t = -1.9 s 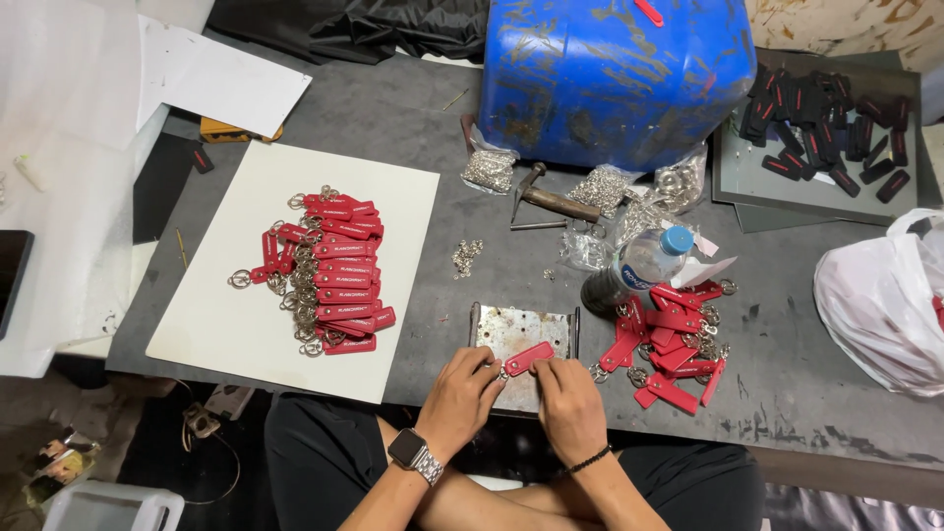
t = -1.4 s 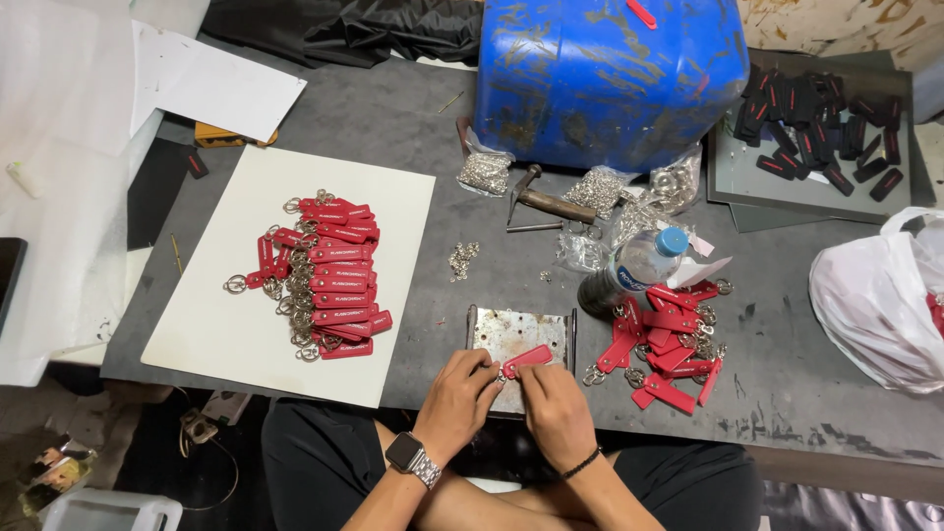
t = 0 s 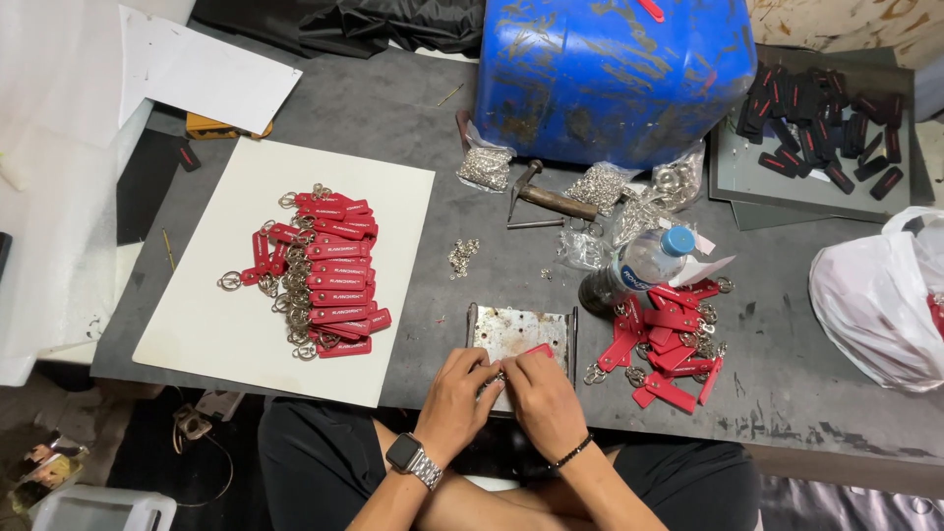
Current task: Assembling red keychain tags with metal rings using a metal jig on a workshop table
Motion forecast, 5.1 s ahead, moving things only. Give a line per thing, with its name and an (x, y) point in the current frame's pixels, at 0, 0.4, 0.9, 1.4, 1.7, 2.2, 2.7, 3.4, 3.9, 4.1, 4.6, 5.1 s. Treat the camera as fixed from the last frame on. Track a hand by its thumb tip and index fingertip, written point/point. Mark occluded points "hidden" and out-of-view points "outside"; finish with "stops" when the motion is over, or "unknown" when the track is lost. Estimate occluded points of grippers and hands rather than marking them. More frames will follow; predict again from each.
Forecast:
red keychain tag with metal ring: (531, 355) (526, 359) (526, 361) (519, 364) (516, 366) (523, 355) (521, 361) (523, 363) (523, 363) (516, 369) (520, 357) (523, 362)
right hand: (508, 383)/(501, 363) (527, 383)/(524, 359) (516, 396)/(513, 371) (533, 365)/(529, 348) (530, 369)/(522, 351) (514, 383)/(505, 364) (548, 358)/(543, 339) (586, 375)/(578, 359) (508, 396)/(501, 371) (536, 371)/(531, 351) (508, 383)/(501, 364) (517, 396)/(507, 375)

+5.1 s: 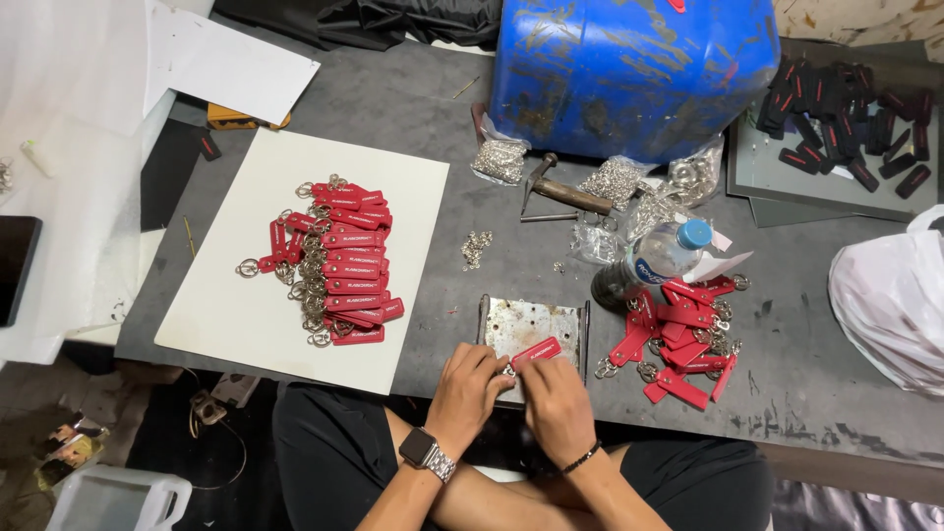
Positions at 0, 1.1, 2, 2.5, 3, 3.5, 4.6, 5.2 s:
right hand: (528, 386)/(518, 365) (527, 372)/(522, 349) (537, 377)/(531, 356) (527, 390)/(521, 363) (535, 369)/(529, 348) (570, 356)/(564, 331) (520, 383)/(513, 366) (571, 353)/(563, 339)

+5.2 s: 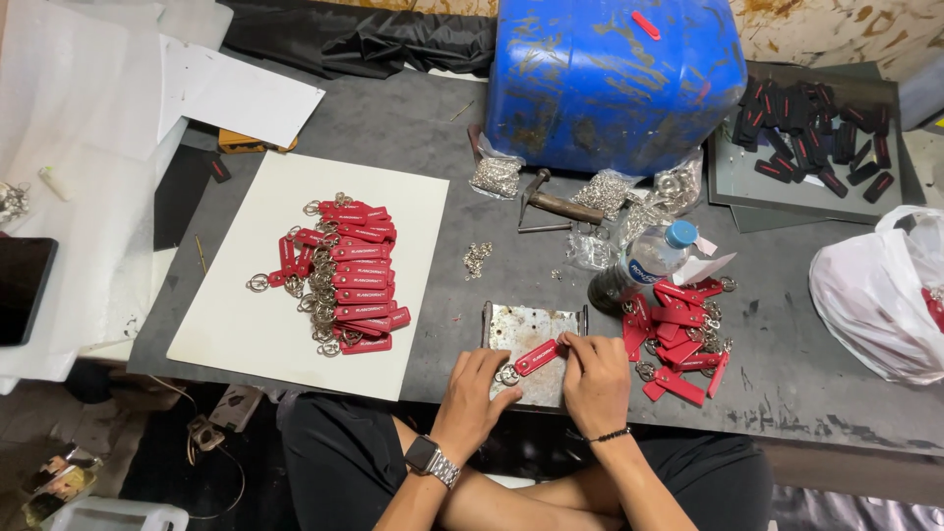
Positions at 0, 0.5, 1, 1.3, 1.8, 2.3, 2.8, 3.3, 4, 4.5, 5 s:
red keychain tag with metal ring: (534, 357) (536, 352) (538, 358) (539, 361) (540, 366) (546, 357) (552, 368) (546, 368) stops
left hand: (514, 391)/(509, 355) (495, 385)/(490, 376) (494, 382)/(490, 379) (494, 381)/(491, 381) (494, 382)/(490, 379) (493, 383)/(486, 380) (494, 382)/(490, 380) (518, 391)/(516, 369) (516, 389)/(512, 371) (517, 391)/(513, 373) (514, 388)/(511, 366)
right hand: (571, 350)/(563, 336) (517, 378)/(509, 359) (519, 399)/(502, 378) (530, 402)/(519, 386) (511, 406)/(503, 385) (504, 383)/(498, 361) (533, 405)/(520, 387) (553, 386)/(547, 368) (561, 372)/(558, 347) (553, 387)/(551, 359) (599, 396)/(593, 376)

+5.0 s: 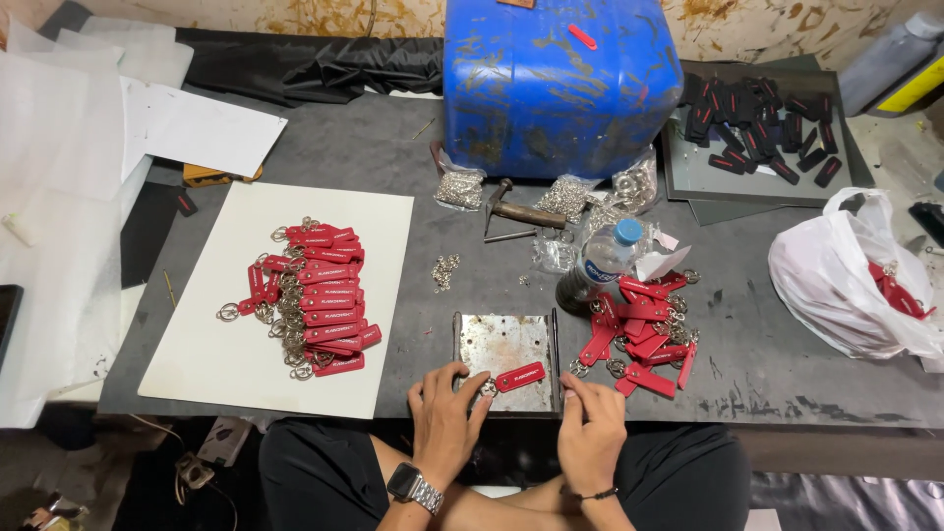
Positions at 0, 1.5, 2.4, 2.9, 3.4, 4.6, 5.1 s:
red keychain tag with metal ring: (516, 378) (351, 322) (340, 327) stops
red keychain tag with metal ring: (596, 347) (596, 347) (596, 347) (596, 347) (596, 347) (517, 361) (520, 364)
left hand: (489, 397)/(486, 375) (313, 329)/(313, 321) unknown
right hand: (571, 397)/(564, 378) (398, 310)/(388, 303) (502, 370)/(496, 360) (579, 403)/(568, 389) (622, 416)/(613, 397) (591, 422)/(581, 404) (561, 381)/(553, 370)

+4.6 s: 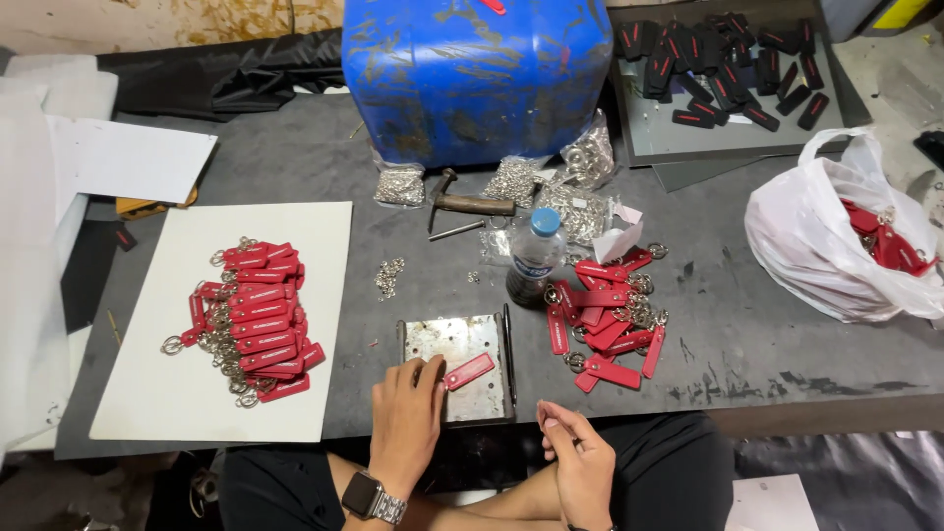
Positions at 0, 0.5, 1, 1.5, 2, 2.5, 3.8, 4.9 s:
red keychain tag with metal ring: (466, 372) (471, 373) (459, 385) (450, 385) (456, 377) (449, 387) (464, 380) (457, 373)
left hand: (441, 388)/(439, 356) (445, 402)/(441, 375) (425, 400)/(420, 377) (426, 405)/(429, 391) (424, 404)/(424, 401) stops
right hand: (550, 427)/(540, 408) (507, 392)/(498, 381) (505, 396)/(495, 381) (464, 400)/(448, 380) (438, 409)/(424, 390) (459, 391)/(446, 367) (451, 418)/(444, 388) (450, 407)/(430, 388)

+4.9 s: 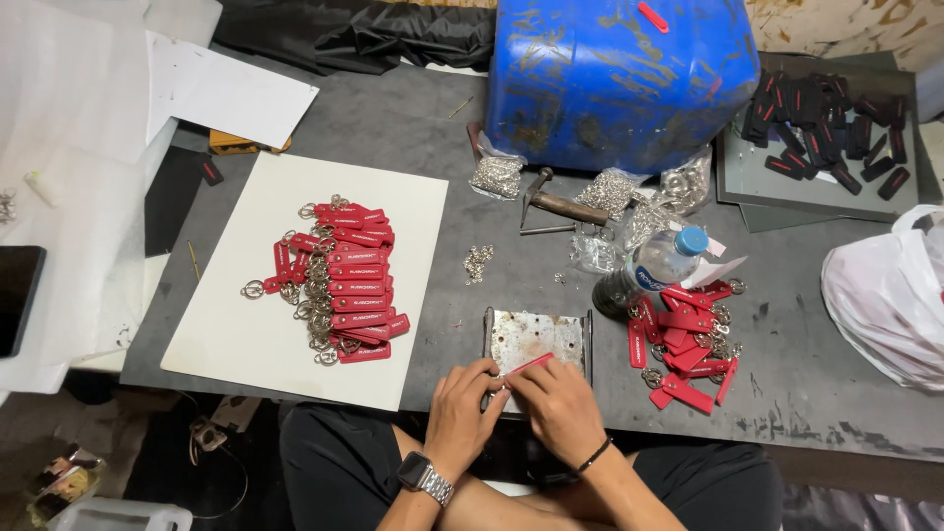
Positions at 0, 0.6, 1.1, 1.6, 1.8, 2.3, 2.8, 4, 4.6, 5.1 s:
left hand: (505, 394)/(500, 388) (501, 397)/(499, 389) (501, 397)/(500, 389) (503, 396)/(500, 388) (502, 394)/(500, 389) (504, 396)/(501, 389) (501, 396)/(504, 381) (503, 379)/(501, 364) stops
right hand: (524, 397)/(509, 375) (523, 393)/(511, 369) (538, 392)/(535, 364) (527, 391)/(520, 368) (536, 386)/(529, 362) (531, 393)/(523, 366) (565, 367)/(561, 346) (551, 362)/(545, 346) (543, 366)/(534, 344) (529, 382)/(519, 356)

